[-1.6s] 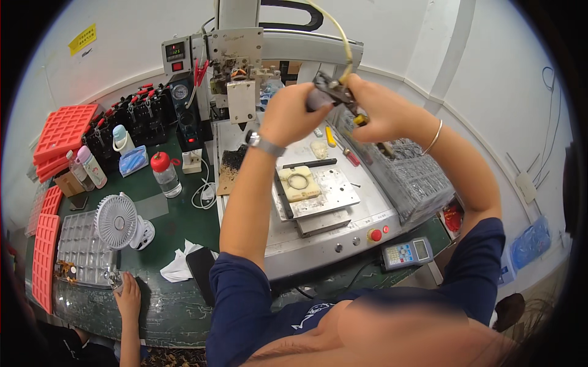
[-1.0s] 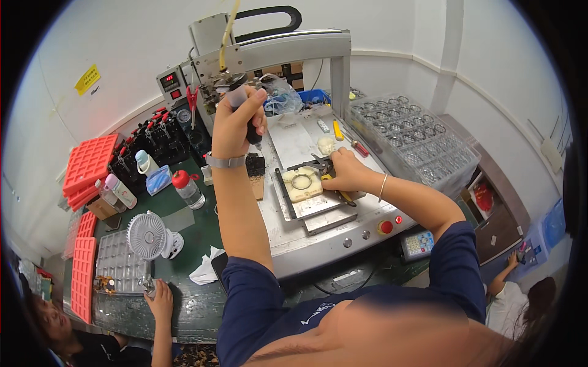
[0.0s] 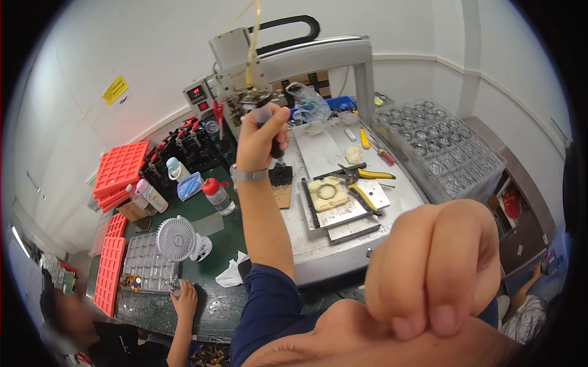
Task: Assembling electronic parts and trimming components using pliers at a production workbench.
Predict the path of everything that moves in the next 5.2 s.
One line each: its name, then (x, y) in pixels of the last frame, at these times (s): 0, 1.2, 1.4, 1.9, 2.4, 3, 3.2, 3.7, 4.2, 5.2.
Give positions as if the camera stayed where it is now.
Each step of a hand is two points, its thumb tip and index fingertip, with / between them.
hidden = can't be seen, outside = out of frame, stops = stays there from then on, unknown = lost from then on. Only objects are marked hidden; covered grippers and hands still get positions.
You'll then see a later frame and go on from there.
yellow-handled pliers: (356, 180) (356, 180) (356, 180) (356, 180) (356, 180) (363, 164) (340, 84) (293, 102) (316, 114) (294, 112)
black glue syringe with yellow air hose: (267, 127) (277, 128) (280, 126) (284, 128) (280, 113) (278, 118) (273, 115) (279, 118) (308, 116) (287, 112)
left hand: (286, 110)/(281, 124) (294, 112)/(290, 123) (296, 109)/(291, 121) (278, 105)/(284, 100) (262, 97)/(278, 88) (275, 101)/(281, 101) (272, 103)/(278, 101) (301, 121)/(286, 121) (320, 129)/(312, 137) (296, 114)/(288, 121)
right hand: (448, 338)/(443, 323) (435, 305)/(431, 287) (423, 332)/(438, 303) (444, 328)/(462, 311) (361, 206)/(371, 166) (381, 173)/(382, 157) (361, 111)/(347, 85) (336, 119)/(321, 97) (359, 122)/(337, 89) (346, 122)/(328, 99)

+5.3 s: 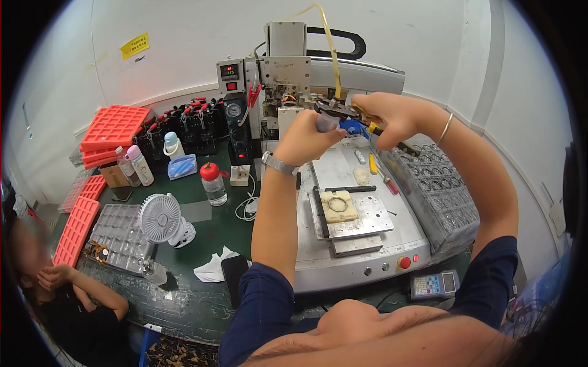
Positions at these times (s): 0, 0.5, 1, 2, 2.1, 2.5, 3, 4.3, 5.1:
yellow-handled pliers: (366, 121) (378, 132) (373, 128) (376, 122) (378, 123) (363, 123) (369, 107) (388, 143) (382, 136)
black glue syringe with yellow air hose: (326, 122) (337, 135) (334, 119) (339, 126) (340, 127) (329, 114) (329, 118) (360, 143) (364, 129)
left hand: (344, 134)/(329, 143) (357, 147)/(343, 152) (343, 129)/(334, 130) (357, 137)/(342, 149) (359, 139)/(344, 150) (335, 121)/(329, 125) (345, 124)/(333, 131) (371, 161)/(366, 159) (367, 138)/(357, 143)
right hand: (384, 144)/(370, 118) (388, 149)/(374, 119) (382, 148)/(376, 121) (391, 142)/(373, 115) (392, 143)/(375, 116) (375, 145)/(372, 122) (382, 125)/(367, 97) (397, 152)/(378, 121) (402, 154)/(392, 128)

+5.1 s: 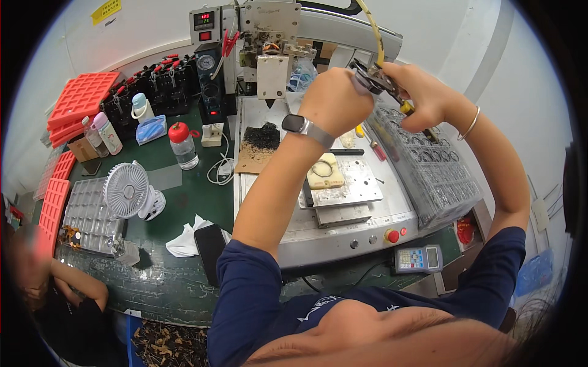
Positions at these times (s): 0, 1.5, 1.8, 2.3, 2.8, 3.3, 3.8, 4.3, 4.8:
yellow-handled pliers: (395, 95) (397, 93) (390, 84) (405, 66) (388, 29) outside (314, 18) (336, 43) (294, 72)
black glue syringe with yellow air hose: (362, 85) (368, 86) (365, 77) (361, 60) (336, 43) (293, 8) (275, 36) (276, 46) (276, 46)
left hand: (365, 95)/(352, 100) (380, 100)/(362, 103) (365, 88)/(347, 79) (366, 82)/(352, 60) (341, 60)/(310, 28) (139, 64)/(136, 59) (150, 58)/(146, 50) (174, 45)/(178, 44) (164, 52)/(171, 52)
right hand: (405, 119)/(395, 88) (405, 118)/(383, 90) (396, 109)/(371, 76) (411, 89)/(389, 57) (403, 54)/(379, 33) (356, 19)/(344, 6) (329, 35)/(316, 25) (339, 61)/(350, 54) (294, 84)/(314, 86)

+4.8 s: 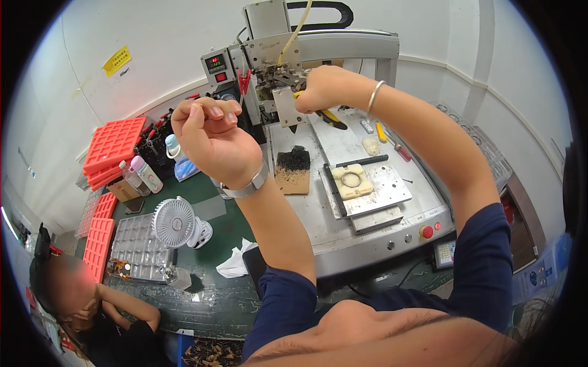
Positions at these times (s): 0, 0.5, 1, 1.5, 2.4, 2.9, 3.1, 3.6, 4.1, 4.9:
yellow-handled pliers: (305, 97) (297, 108) (297, 112) (298, 98) (294, 115) (299, 101) (311, 103) (395, 130) (435, 137) (444, 160)
small metal hex key: (407, 180) (407, 180) (407, 180) (407, 180) (407, 180) (407, 180) (407, 180) (407, 180) (388, 153) (309, 69)
left hand: (191, 108)/(197, 107) (220, 96)/(225, 97) (269, 112)/(271, 114) (318, 170)/(313, 170) (274, 32)/(265, 33) (274, 34)/(262, 33) (277, 41)/(265, 38) (358, 191)/(351, 182) (413, 178)/(416, 171) (297, 73)/(295, 64)
right hand: (307, 109)/(326, 106) (301, 116)/(312, 112) (300, 123)/(308, 121) (290, 98)/(300, 104) (292, 129)/(306, 134) (291, 100)/(302, 107) (315, 115)/(323, 112) (386, 129)/(385, 133) (417, 136)/(434, 126) (420, 162)/(439, 137)

